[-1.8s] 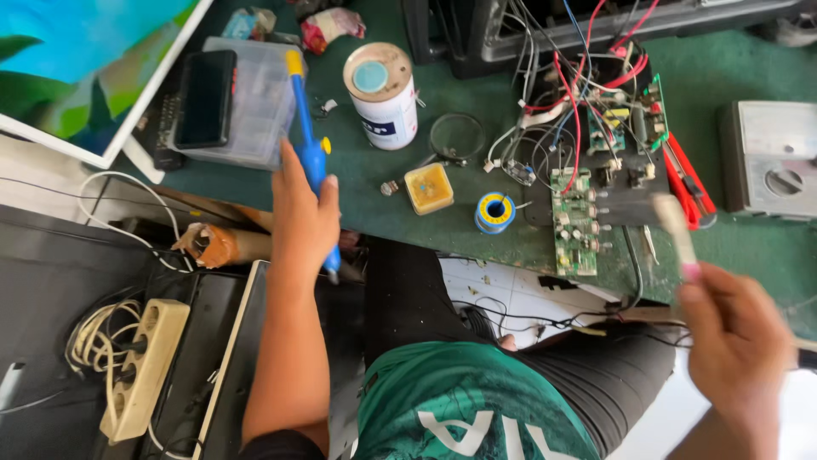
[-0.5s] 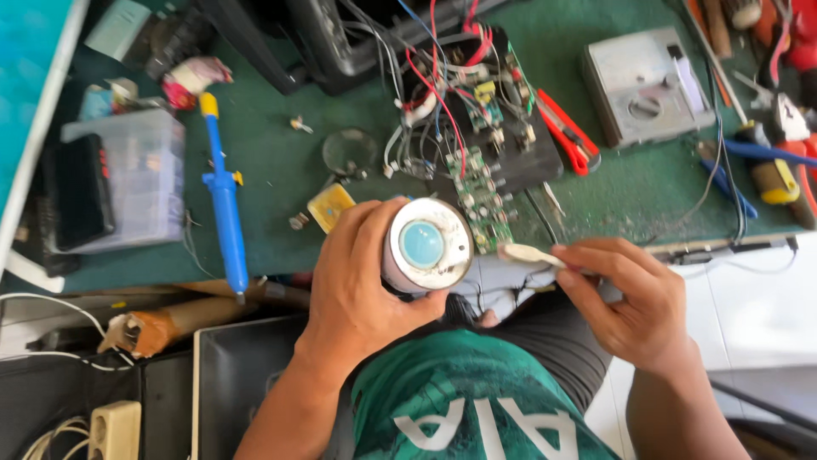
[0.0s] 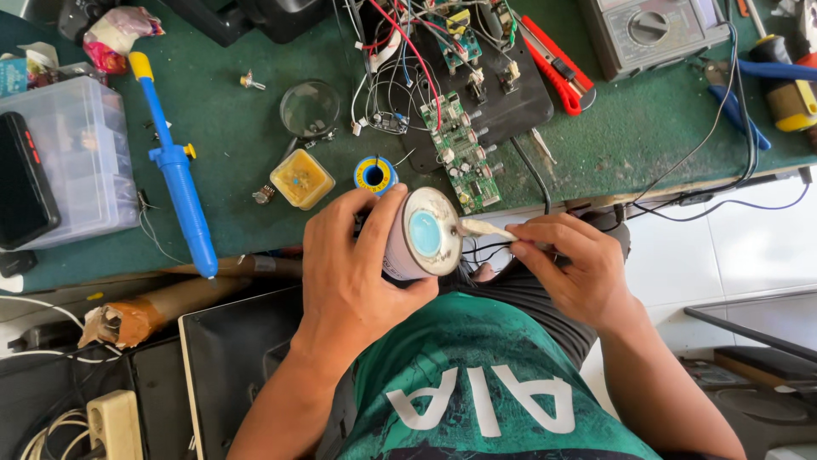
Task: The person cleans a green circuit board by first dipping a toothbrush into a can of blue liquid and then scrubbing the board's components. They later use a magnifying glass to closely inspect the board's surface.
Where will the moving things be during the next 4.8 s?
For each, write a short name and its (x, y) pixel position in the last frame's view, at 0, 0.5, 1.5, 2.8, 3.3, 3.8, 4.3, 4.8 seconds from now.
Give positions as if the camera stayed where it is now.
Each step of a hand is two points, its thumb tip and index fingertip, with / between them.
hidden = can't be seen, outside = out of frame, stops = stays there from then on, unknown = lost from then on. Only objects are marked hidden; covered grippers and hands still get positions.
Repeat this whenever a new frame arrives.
white lacquer thinner can with blue cap: (411, 235) (412, 231) (380, 237) (396, 237) (424, 250) (423, 260) (426, 258) (428, 255)
white and pink toothbrush: (506, 234) (505, 231) (536, 199) (533, 199) (536, 254) (502, 263) stops
left hand: (421, 261)/(399, 189) (420, 261)/(399, 186) (418, 265)/(345, 186) (427, 265)/(374, 182) (436, 276)/(412, 199) (432, 286)/(428, 217) (436, 281)/(428, 216) (435, 273)/(435, 213)
right hand: (517, 247)/(515, 233) (516, 244)/(516, 231) (549, 206)/(546, 197) (546, 204)/(541, 195) (540, 264)/(542, 248) (511, 273)/(516, 267) stops

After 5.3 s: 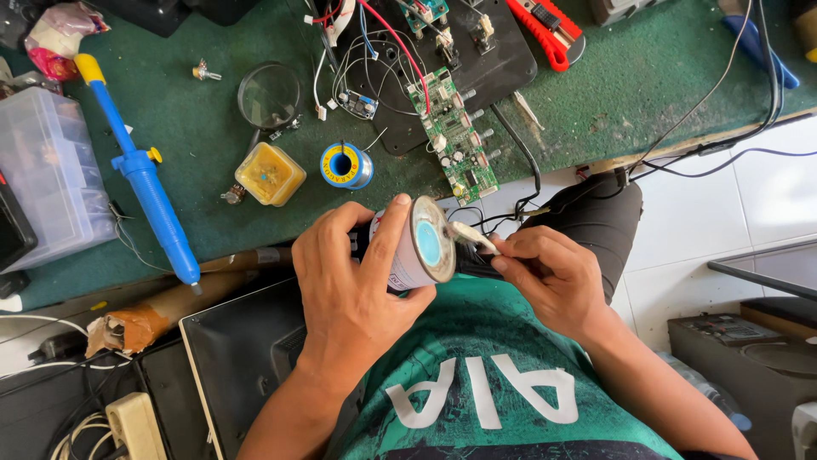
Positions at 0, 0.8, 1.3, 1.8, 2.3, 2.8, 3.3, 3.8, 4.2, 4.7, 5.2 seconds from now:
white lacquer thinner can with blue cap: (403, 245) (404, 244) (362, 202) (152, 89) (176, 103) stops
white and pink toothbrush: (490, 248) (483, 259) (489, 220) (550, 163) (535, 174) (510, 175) (517, 178) (526, 179) (516, 177) (525, 171) (518, 171)
left hand: (411, 265)/(399, 204) (409, 252)/(402, 202) (400, 240)/(301, 151) (185, 88)/(55, 68) (154, 126)/(101, 149) (471, 188)/(457, 148) (462, 186)/(458, 147) stops
right hand: (497, 262)/(502, 251) (489, 288)/(493, 274) (499, 252)/(502, 226) (555, 183)/(561, 166) (561, 177)/(549, 172) (529, 175)/(521, 172) (539, 182)/(537, 181) (547, 182)/(552, 185) (545, 177)/(530, 175) (554, 171)/(539, 171) (544, 175)/(532, 170)

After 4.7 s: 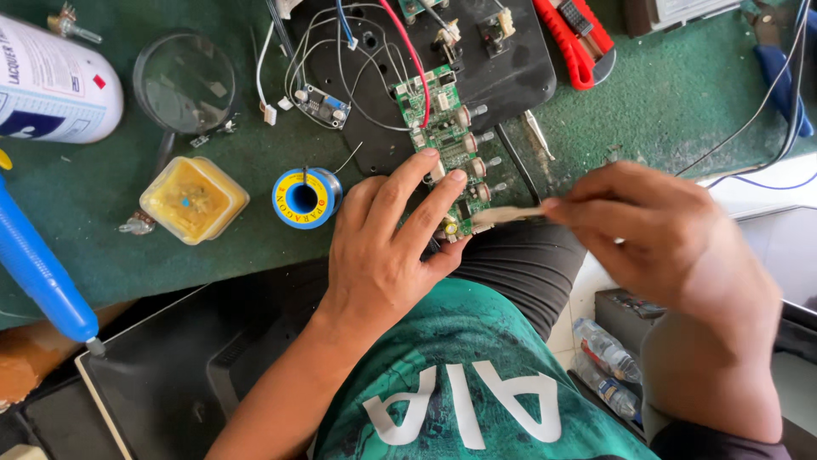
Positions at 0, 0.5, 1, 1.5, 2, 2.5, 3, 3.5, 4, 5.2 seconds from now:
white and pink toothbrush: (534, 211) (525, 211) (516, 219) (512, 220) (513, 234) (532, 225) (539, 225) (538, 220) (519, 214) (518, 224)
left hand: (457, 218)/(460, 176) (456, 218)/(456, 178) (461, 224)/(459, 180) (462, 228)/(461, 182) (463, 230)/(464, 186) (454, 228)/(463, 182) (462, 223)/(467, 180) (465, 220)/(468, 177) (469, 223)/(467, 179) (479, 232)/(467, 180)
right hand: (568, 217)/(551, 214) (556, 219)/(543, 213) (556, 224)/(530, 219) (539, 231)/(525, 229) (530, 246)/(535, 248) (555, 235)/(542, 233) (568, 232)/(556, 233) (561, 227)/(564, 232) (543, 225)/(542, 222) (542, 221)/(543, 228)

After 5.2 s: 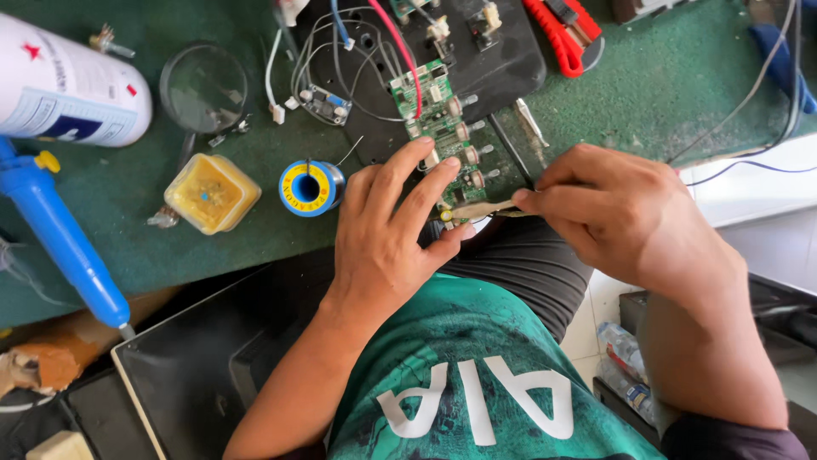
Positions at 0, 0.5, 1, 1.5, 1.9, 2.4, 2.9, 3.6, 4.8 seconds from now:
white and pink toothbrush: (507, 204) (504, 201) (519, 208) (535, 195) (504, 209) (642, 221) (507, 231) (529, 234) (530, 213)
green circuit board with four knobs: (438, 142) (439, 143) (438, 141) (441, 143) (442, 142) (430, 171) (401, 193) (406, 187) (403, 177)
left hand: (469, 214)/(454, 162) (467, 213)/(456, 164) (473, 215)/(455, 165) (462, 211)/(455, 164) (475, 219)/(456, 161) (455, 238)/(432, 180) (419, 284)/(409, 244) (426, 289)/(405, 252) (428, 278)/(424, 254)
right hand: (529, 200)/(531, 207) (531, 204)/(520, 207) (547, 214)/(536, 213) (563, 198)/(552, 199) (534, 212)/(518, 210) (577, 238)/(589, 200) (452, 280)/(441, 242) (464, 290)/(455, 253) (468, 273)/(462, 235)

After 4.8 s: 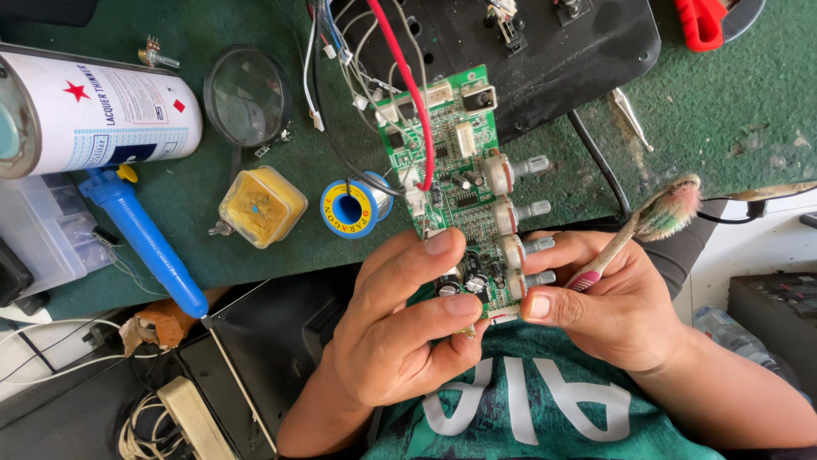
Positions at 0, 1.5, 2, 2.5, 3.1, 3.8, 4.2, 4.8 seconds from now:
white and pink toothbrush: (617, 245) (625, 206) stops
green circuit board with four knobs: (453, 198) (397, 217) (405, 209) stops
left hand: (478, 324)/(471, 306) (477, 261)/(423, 301) (488, 238)/(455, 291) (502, 228)/(444, 290) (502, 240)/(440, 282) (508, 241)/(436, 292) (510, 242)/(445, 283) (510, 243)/(438, 292)
right hand: (529, 312)/(524, 266) (529, 249)/(527, 222) (535, 248)/(533, 220) stops

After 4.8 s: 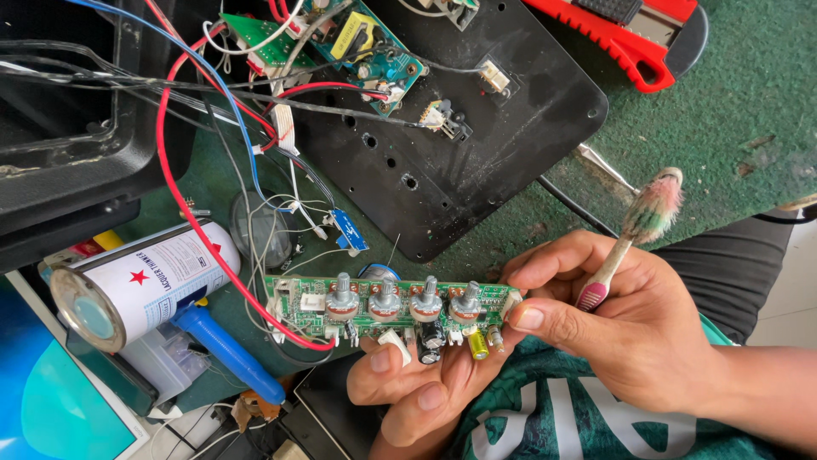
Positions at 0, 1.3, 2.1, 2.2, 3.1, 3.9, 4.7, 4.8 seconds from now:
white and pink toothbrush: (618, 253) (619, 251) (633, 256) (638, 262) (675, 341) (567, 325) (568, 318) (554, 303)
green circuit board with four knobs: (389, 307) (391, 305) (399, 300) (401, 301) (481, 278) (464, 271) (463, 261) (465, 258)
left hand: (504, 311)/(429, 392) (499, 296)/(438, 391) (503, 323)/(433, 397) (501, 313)/(434, 396) (528, 356)/(466, 324) (506, 324)/(470, 330) (519, 332)/(463, 312) (521, 330)/(463, 313)
right hand: (527, 320)/(519, 287) (529, 314)/(515, 284) (535, 320)/(534, 291) (537, 326)/(539, 294) (702, 384)/(638, 280) (598, 332)/(570, 321) (597, 323)/(570, 315) (591, 314)/(563, 305)

